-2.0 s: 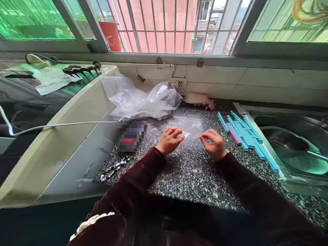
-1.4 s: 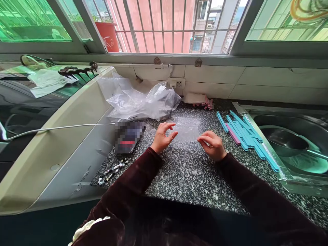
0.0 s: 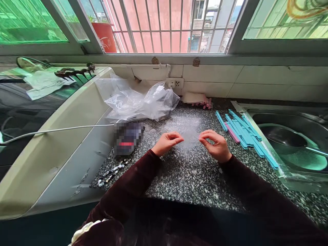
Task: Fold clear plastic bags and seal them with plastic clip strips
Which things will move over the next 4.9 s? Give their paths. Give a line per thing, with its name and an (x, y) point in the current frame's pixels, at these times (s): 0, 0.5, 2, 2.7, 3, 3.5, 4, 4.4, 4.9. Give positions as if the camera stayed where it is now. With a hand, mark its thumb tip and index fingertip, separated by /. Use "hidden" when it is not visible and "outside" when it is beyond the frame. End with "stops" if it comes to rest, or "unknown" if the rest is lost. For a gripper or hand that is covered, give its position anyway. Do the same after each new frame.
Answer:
small clear plastic bag: (190, 139) (186, 147) (189, 146) stops
right hand: (200, 139)/(200, 142) (193, 144)/(195, 147) (195, 143)/(194, 145) (196, 143)/(195, 144) (197, 143)/(196, 143) (196, 144)/(196, 145) (196, 144)/(196, 146) stops

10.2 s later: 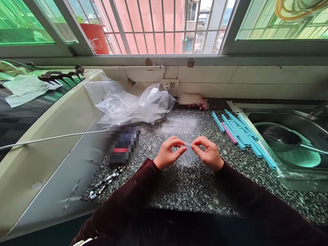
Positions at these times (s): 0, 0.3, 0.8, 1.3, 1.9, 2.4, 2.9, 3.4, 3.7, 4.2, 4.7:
small clear plastic bag: (188, 154) (184, 150) (180, 143) (179, 143) (179, 143) (178, 144) (179, 146) (181, 149) (180, 150) (179, 151) (180, 153)
pink plastic clip strip: (230, 134) (230, 134) (230, 134) (230, 134) (230, 134) (231, 132) (201, 133) (186, 142) (185, 143) stops
left hand: (187, 148)/(186, 147) (181, 141)/(180, 144) (179, 139)/(179, 138) (176, 137)/(176, 142) (178, 138)/(177, 139) (176, 138)/(176, 140) (176, 141)/(175, 143) (179, 145)/(180, 145) (180, 146)/(180, 145) (180, 140)/(177, 145) (184, 145)/(182, 147)
right hand: (191, 144)/(193, 149) (188, 146)/(188, 144) (185, 152)/(186, 156) (230, 132)/(231, 133) (225, 136)/(230, 139) (229, 134)/(231, 136) (204, 137)/(205, 137) (192, 146)/(193, 146) (190, 146)/(191, 146) (189, 148)/(192, 144) (189, 148)/(190, 147)

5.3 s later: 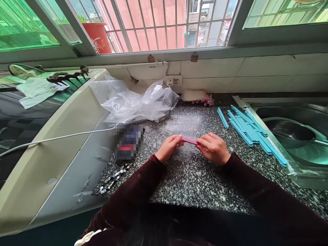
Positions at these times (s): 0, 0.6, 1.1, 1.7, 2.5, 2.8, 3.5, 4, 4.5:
small clear plastic bag: (183, 150) (184, 153) (184, 152) (184, 152) (184, 152) (183, 150) (180, 146) stops
pink plastic clip strip: (189, 141) (189, 142) (189, 141) (189, 141) (189, 141) (189, 140) (201, 137) stops
left hand: (183, 135)/(184, 143) (184, 135)/(183, 144) (184, 135)/(183, 144) (182, 135)/(183, 144) (182, 135)/(183, 142) (183, 133)/(182, 142) (176, 128)/(177, 137) (172, 126)/(174, 135) (171, 125)/(173, 135)
right hand: (197, 143)/(196, 142) (196, 145)/(197, 145) (196, 145)/(196, 145) (197, 145)/(197, 145) (197, 144)/(196, 144) (197, 143)/(197, 143) (208, 136)/(207, 136) (210, 135)/(211, 135) (210, 137)/(211, 136)

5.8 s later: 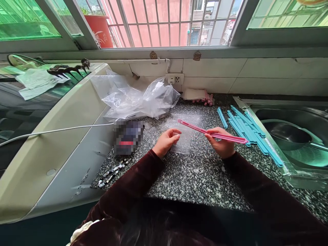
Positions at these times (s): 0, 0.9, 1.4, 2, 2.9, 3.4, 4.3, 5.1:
pink plastic clip strip: (208, 133) (198, 139) (196, 138) (193, 136) (186, 135) (183, 134) (181, 135) (184, 138)
left hand: (183, 136)/(181, 134) (184, 137)/(182, 138) (184, 135)/(181, 137) (178, 133)/(175, 136) (180, 133)/(177, 139) (182, 135)/(179, 142) (183, 138)/(183, 138) (185, 138)/(178, 145)
right hand: (205, 134)/(206, 133) (197, 141)/(198, 140) (196, 140)/(196, 140) (197, 139)/(196, 138) (194, 137)/(190, 132) (193, 138)/(189, 134) (192, 139)/(187, 135) (189, 143)/(188, 139)

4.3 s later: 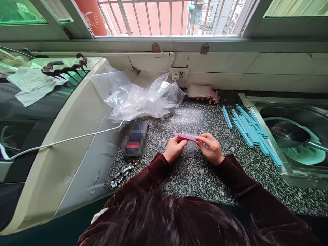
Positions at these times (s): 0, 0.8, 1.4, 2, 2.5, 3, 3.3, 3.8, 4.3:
small clear plastic bag: (187, 145) (189, 148) (188, 147) (193, 144) (189, 150) (187, 144) (191, 143) (203, 108) (200, 91)
pink plastic clip strip: (188, 137) (191, 141) (190, 141) (196, 136) (190, 142) (190, 138) (192, 138) (209, 99) (207, 89)
left hand: (189, 141)/(190, 141) (192, 143)/(185, 148) (188, 138)/(186, 140) (191, 144)/(188, 144) (192, 143)/(189, 141) (186, 135)/(185, 136) (189, 133)/(186, 133) (202, 103)/(199, 107) (197, 95)/(197, 91)
right hand: (198, 141)/(194, 138) (195, 146)/(193, 141) (195, 145)/(197, 147) (200, 141)/(202, 143) (195, 145)/(198, 147) (193, 145)/(194, 144) (198, 142)/(197, 141) (212, 107)/(214, 109) (206, 93)/(207, 96)

